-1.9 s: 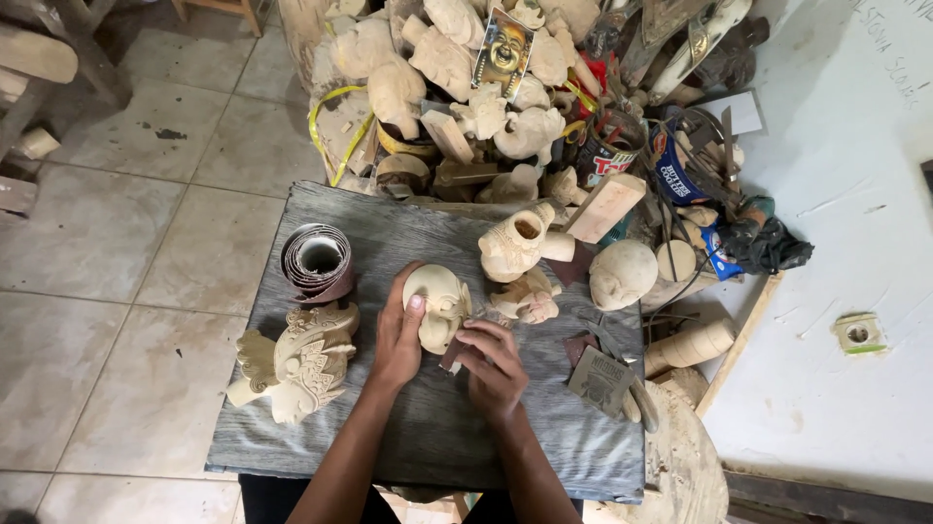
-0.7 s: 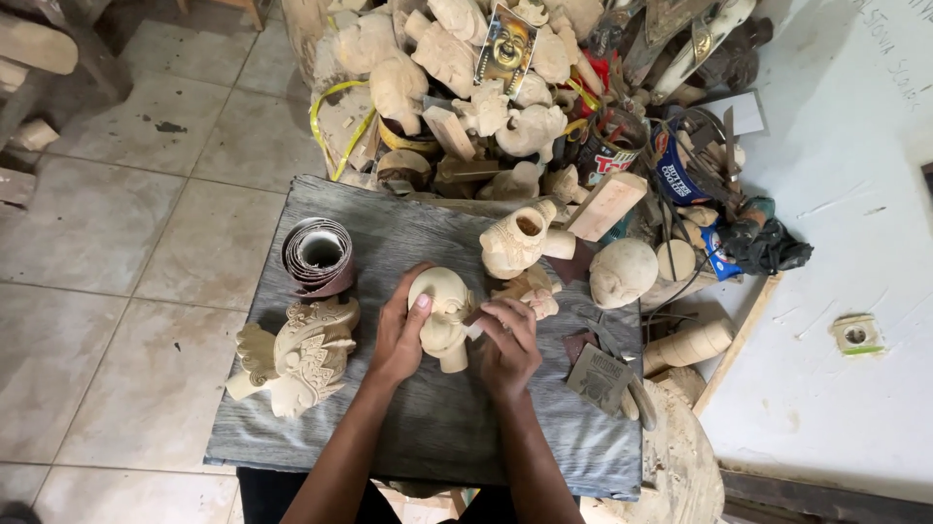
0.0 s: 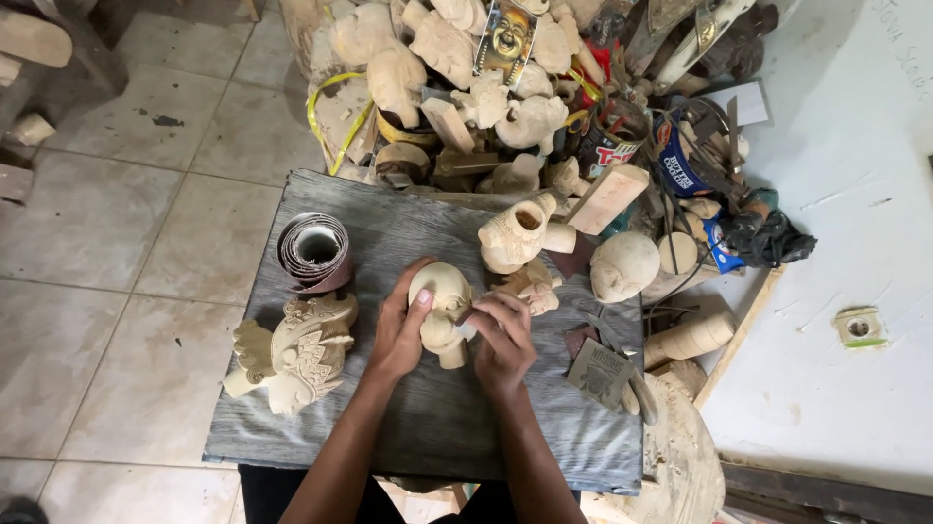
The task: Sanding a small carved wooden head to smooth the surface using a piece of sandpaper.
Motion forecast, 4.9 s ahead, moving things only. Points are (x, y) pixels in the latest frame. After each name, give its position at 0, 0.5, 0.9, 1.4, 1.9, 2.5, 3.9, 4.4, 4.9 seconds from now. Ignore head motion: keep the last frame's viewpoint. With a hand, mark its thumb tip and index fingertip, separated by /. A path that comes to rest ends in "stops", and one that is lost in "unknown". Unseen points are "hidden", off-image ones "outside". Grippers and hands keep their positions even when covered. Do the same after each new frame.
small folded piece of sandpaper: (465, 325) (447, 345) (452, 345) (466, 334) (461, 330) (454, 345) (470, 332) stops
left hand: (426, 292)/(435, 257) (427, 292)/(437, 258) (428, 293)/(440, 258) (429, 295)/(440, 261) (425, 291)/(435, 258) (426, 294)/(434, 260) (424, 298)/(440, 266) (426, 301)/(445, 265) (433, 305)/(450, 273)
right hand: (474, 311)/(462, 319) (453, 336)/(443, 346) (460, 332)/(448, 343) (471, 322)/(461, 328) (468, 317)/(459, 325) (457, 335)/(452, 340) (476, 318)/(465, 325) (492, 310)/(475, 318) (483, 313)/(471, 321)

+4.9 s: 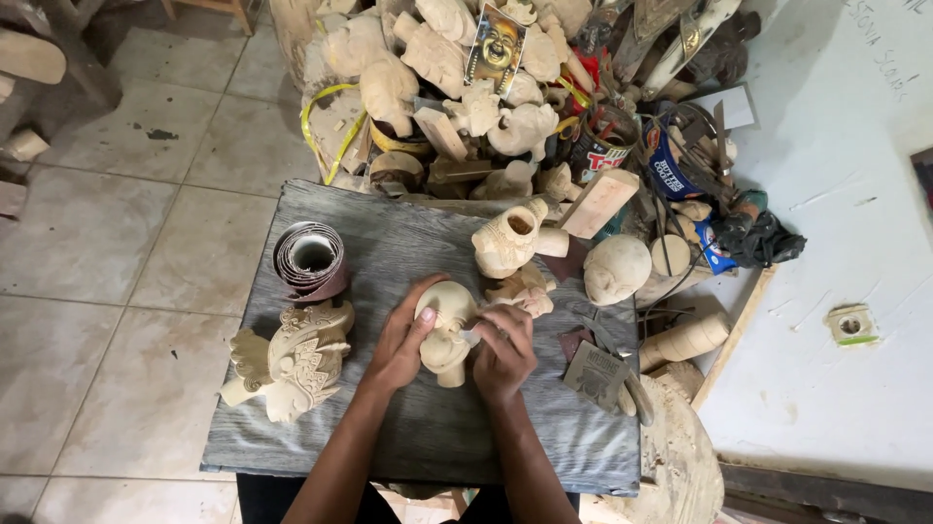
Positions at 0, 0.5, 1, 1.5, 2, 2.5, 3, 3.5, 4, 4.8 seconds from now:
small folded piece of sandpaper: (469, 330) (478, 320) (483, 318) (474, 327) (482, 317) (474, 332) (475, 323) (477, 330) (492, 310) (484, 315)
left hand: (429, 310)/(446, 278) (423, 308)/(449, 279) (413, 306)/(447, 278) (436, 315)/(447, 278) (445, 316)/(451, 284) (445, 316)/(452, 286) (442, 313)/(451, 284) (446, 314)/(453, 285) (446, 318)/(448, 280) (483, 357)/(445, 273)
right hand: (479, 318)/(467, 326) (492, 310)/(474, 318) (493, 310)/(475, 314) (485, 318)/(468, 326) (504, 302)/(479, 313) (492, 317)/(471, 328) (494, 310)/(473, 321) (487, 320)/(473, 330) (493, 312)/(487, 308) (488, 319)/(477, 314)

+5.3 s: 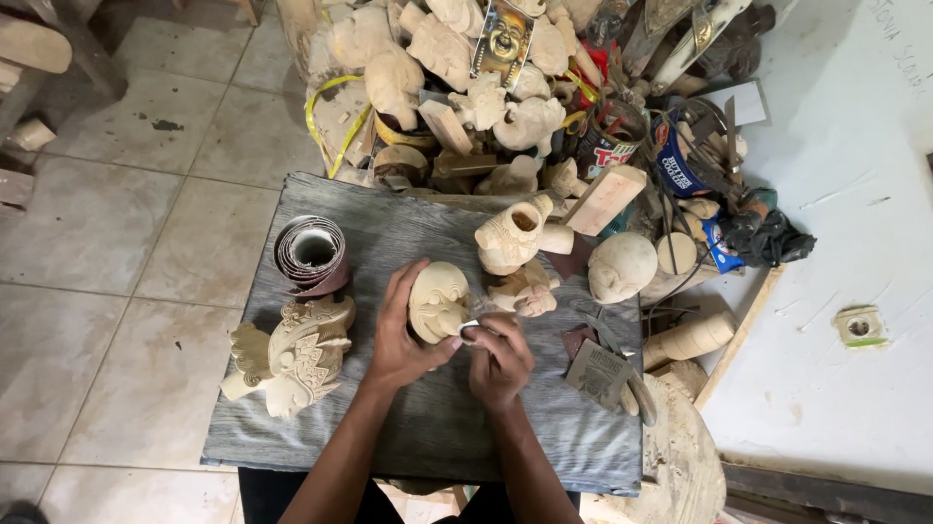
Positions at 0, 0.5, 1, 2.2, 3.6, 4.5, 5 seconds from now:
small carved wooden head: (439, 303) (445, 306) (441, 303) (441, 305) (443, 316) (443, 322) (438, 323)
small folded piece of sandpaper: (468, 330) (468, 328) (465, 329) (458, 319) (487, 307) (483, 305) (479, 295)
left hand: (464, 340)/(430, 261) (462, 340)/(437, 263) (457, 338)/(431, 258) (458, 339)/(435, 262) (453, 321)/(435, 266) (453, 316)/(434, 276) (449, 317)/(437, 286)
right hand: (472, 326)/(465, 329) (473, 320)/(462, 324) (480, 322)/(460, 327) (476, 315)/(451, 317) (490, 321)/(485, 311) (478, 318)/(477, 305) (478, 310)/(475, 291)

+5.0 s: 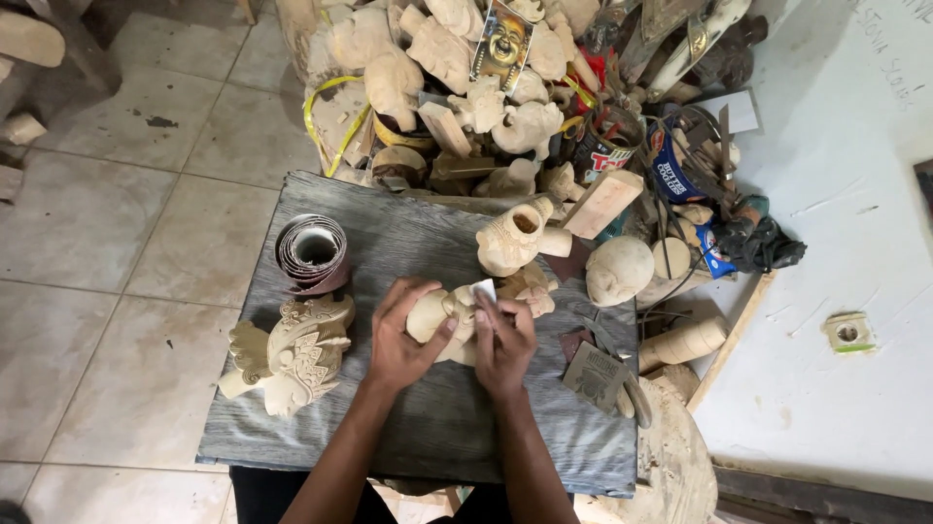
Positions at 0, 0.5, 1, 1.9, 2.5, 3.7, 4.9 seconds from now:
small folded piece of sandpaper: (484, 294) (479, 305) (472, 316) (481, 303) (481, 303) (487, 295) (485, 295)
right hand: (483, 309)/(480, 290) (475, 320)/(476, 298) (471, 330)/(471, 313) (479, 317)/(479, 300) (480, 314)/(479, 299) (487, 304)/(482, 289) (484, 305)/(482, 291)

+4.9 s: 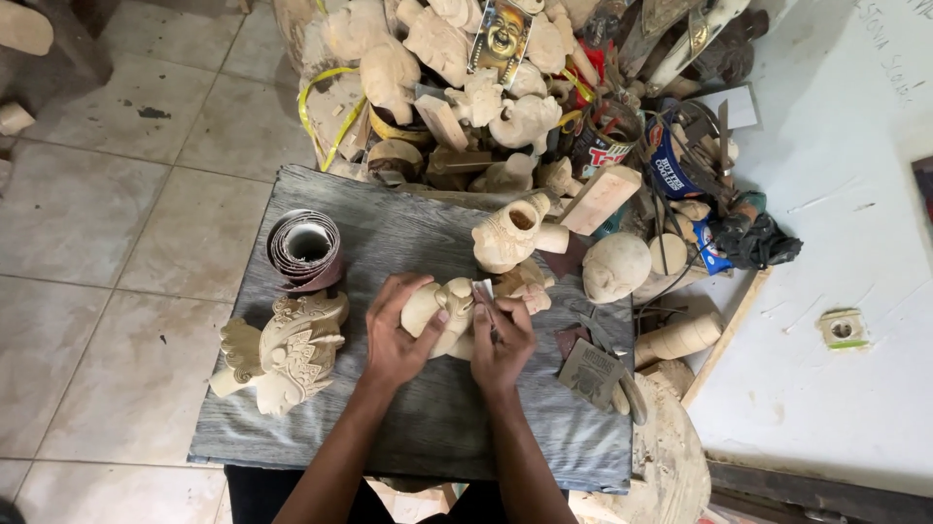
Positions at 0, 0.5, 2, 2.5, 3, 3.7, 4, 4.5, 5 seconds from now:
small folded piece of sandpaper: (483, 294) (480, 306) (466, 313) (462, 306) (459, 306) (464, 305) (469, 317) stops
left hand: (444, 308)/(434, 279) (443, 308)/(433, 280) (448, 311)/(436, 281) (444, 304)/(437, 278) (434, 300)/(437, 278) (430, 299)/(435, 279) stops
right hand: (482, 304)/(479, 290) (476, 321)/(477, 304) (462, 323)/(461, 308) (463, 317)/(459, 302) (456, 319)/(454, 303) (461, 318)/(457, 302) (465, 329)/(463, 316) stops

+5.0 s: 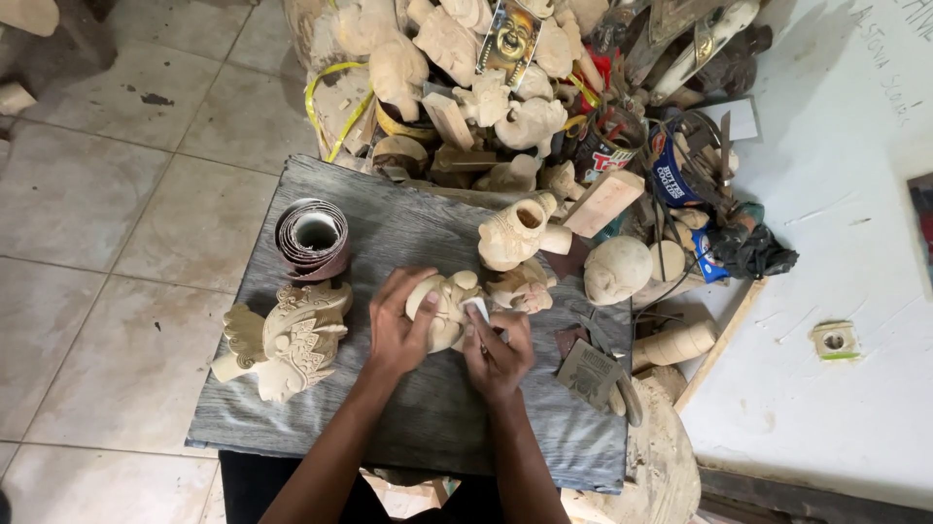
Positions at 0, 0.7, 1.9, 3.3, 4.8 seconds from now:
small folded piece of sandpaper: (475, 310) (465, 316) (488, 291) stops
right hand: (473, 321)/(471, 306) (461, 328)/(460, 310) (483, 306)/(485, 287) (483, 308)/(483, 289) (484, 303)/(476, 288)

